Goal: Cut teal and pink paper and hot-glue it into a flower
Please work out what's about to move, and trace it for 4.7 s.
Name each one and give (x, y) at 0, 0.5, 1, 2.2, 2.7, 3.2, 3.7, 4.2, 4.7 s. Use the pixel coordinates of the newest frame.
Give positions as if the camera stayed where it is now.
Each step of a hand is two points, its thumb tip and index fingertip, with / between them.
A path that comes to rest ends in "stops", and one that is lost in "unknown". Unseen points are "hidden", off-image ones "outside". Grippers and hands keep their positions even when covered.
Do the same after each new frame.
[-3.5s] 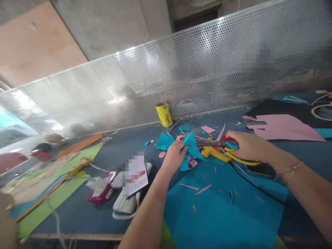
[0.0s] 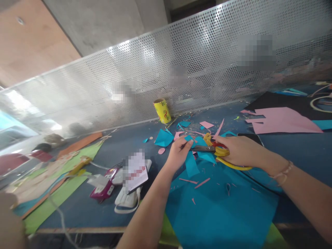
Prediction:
red and yellow scissors: (218, 151) (220, 152) (223, 141) (248, 126) (262, 128) (268, 135) stops
small teal paper piece: (189, 140) (187, 138) (169, 133) (180, 136) (184, 142) (199, 144) (199, 143) hidden hidden
large creased teal paper offcut: (205, 151) (215, 130) stops
left hand: (193, 141)/(194, 149) (191, 139)/(188, 149) (177, 133)/(175, 139) (187, 139)/(184, 140) (185, 146)/(189, 139) (199, 146)/(201, 141) (204, 150)/(203, 138) (202, 158)/(209, 152) (202, 155)/(204, 158)
right hand: (217, 156)/(214, 145) (219, 155)/(218, 148) (219, 143)/(226, 139) (235, 126)/(241, 126) (255, 124)/(267, 133) (254, 124)/(262, 127) (216, 140)/(213, 138) (203, 154)/(201, 145) (204, 157)/(200, 149)

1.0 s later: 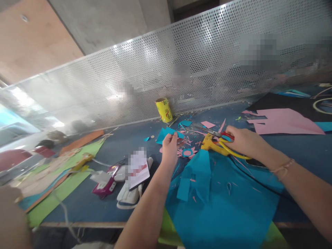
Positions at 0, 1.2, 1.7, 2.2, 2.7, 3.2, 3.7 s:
red and yellow scissors: (224, 140) (249, 127) (263, 129) (270, 136) stops
small teal paper piece: (171, 132) (181, 134) (185, 141) (200, 143) (200, 143) hidden hidden
left hand: (179, 132)/(177, 138) (188, 138)/(185, 139) (187, 145)/(190, 138) (200, 145)/(202, 140) (205, 149)/(204, 138) (203, 157)/(210, 151) (203, 154)/(205, 157)
right hand: (220, 143)/(227, 139) (236, 126)/(242, 126) (256, 124)/(268, 133) (255, 125)/(264, 128) (217, 140)/(214, 138) (204, 153)/(202, 144) (205, 156)/(201, 148)

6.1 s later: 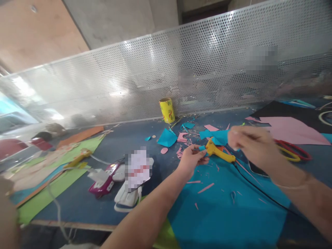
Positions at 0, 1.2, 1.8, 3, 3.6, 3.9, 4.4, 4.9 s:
yellow hot glue gun: (218, 151) (214, 150) (217, 143) (222, 141) (225, 140) stops
small teal paper piece: (201, 148) (199, 147) (191, 144) (189, 144) (189, 144) (190, 142) stops
left hand: (208, 151)/(202, 150) (207, 151)/(200, 147) (198, 144)/(192, 144) (194, 144)/(189, 140) (195, 143)/(189, 142) (195, 142)/(190, 142) stops
right hand: (224, 137)/(227, 148) (219, 155)/(219, 152) (223, 151)/(219, 147) (229, 155)/(223, 137) (231, 153)/(226, 134) (231, 153)/(226, 135) (223, 145)/(225, 135) (223, 145)/(225, 135)

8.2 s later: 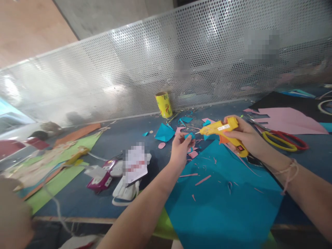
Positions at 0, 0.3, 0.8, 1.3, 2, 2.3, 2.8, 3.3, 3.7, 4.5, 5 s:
yellow hot glue gun: (223, 129) (223, 129) (221, 131) (221, 132) (215, 135) (213, 135) (212, 137) (208, 145) (206, 158) (205, 160) (209, 163)
small teal paper piece: (190, 136) (190, 136) (189, 136) (189, 136) (189, 136) (189, 136) (189, 136) (188, 136) (188, 136) (190, 137) (196, 139)
left hand: (192, 136)/(188, 136) (193, 136)/(187, 135) (193, 135)/(187, 135) (193, 135)/(187, 135) (194, 135)/(188, 134) (194, 136)/(189, 135) (194, 137)/(189, 135) (193, 137)/(189, 134) (193, 136)/(189, 134) (195, 137)/(191, 133) (201, 140)/(195, 137)
right hand: (223, 134)/(226, 125) (222, 134)/(226, 126) (222, 137)/(223, 128) (221, 137)/(223, 128) (218, 139)/(210, 126) (217, 141)/(209, 129) (216, 145)/(208, 133) (210, 154)/(205, 143) (211, 169)/(204, 156) (210, 173)/(206, 159) (206, 147)/(208, 142)

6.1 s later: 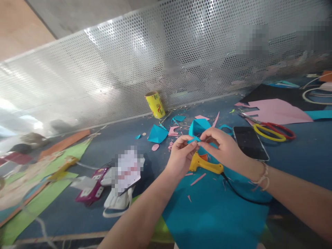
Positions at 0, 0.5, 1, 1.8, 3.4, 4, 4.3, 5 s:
yellow hot glue gun: (203, 163) (203, 163) (203, 163) (212, 126) hidden (211, 128) (217, 119) (222, 118)
small teal paper piece: (193, 140) (195, 139) (178, 135) (177, 133) hidden hidden hidden hidden
left hand: (198, 142)/(192, 140) (198, 142)/(194, 142) (180, 135)/(177, 135) (179, 136)/(178, 134) (187, 139)/(193, 136) (182, 137)/(187, 135) (180, 144)/(183, 146) (202, 165)/(199, 157)

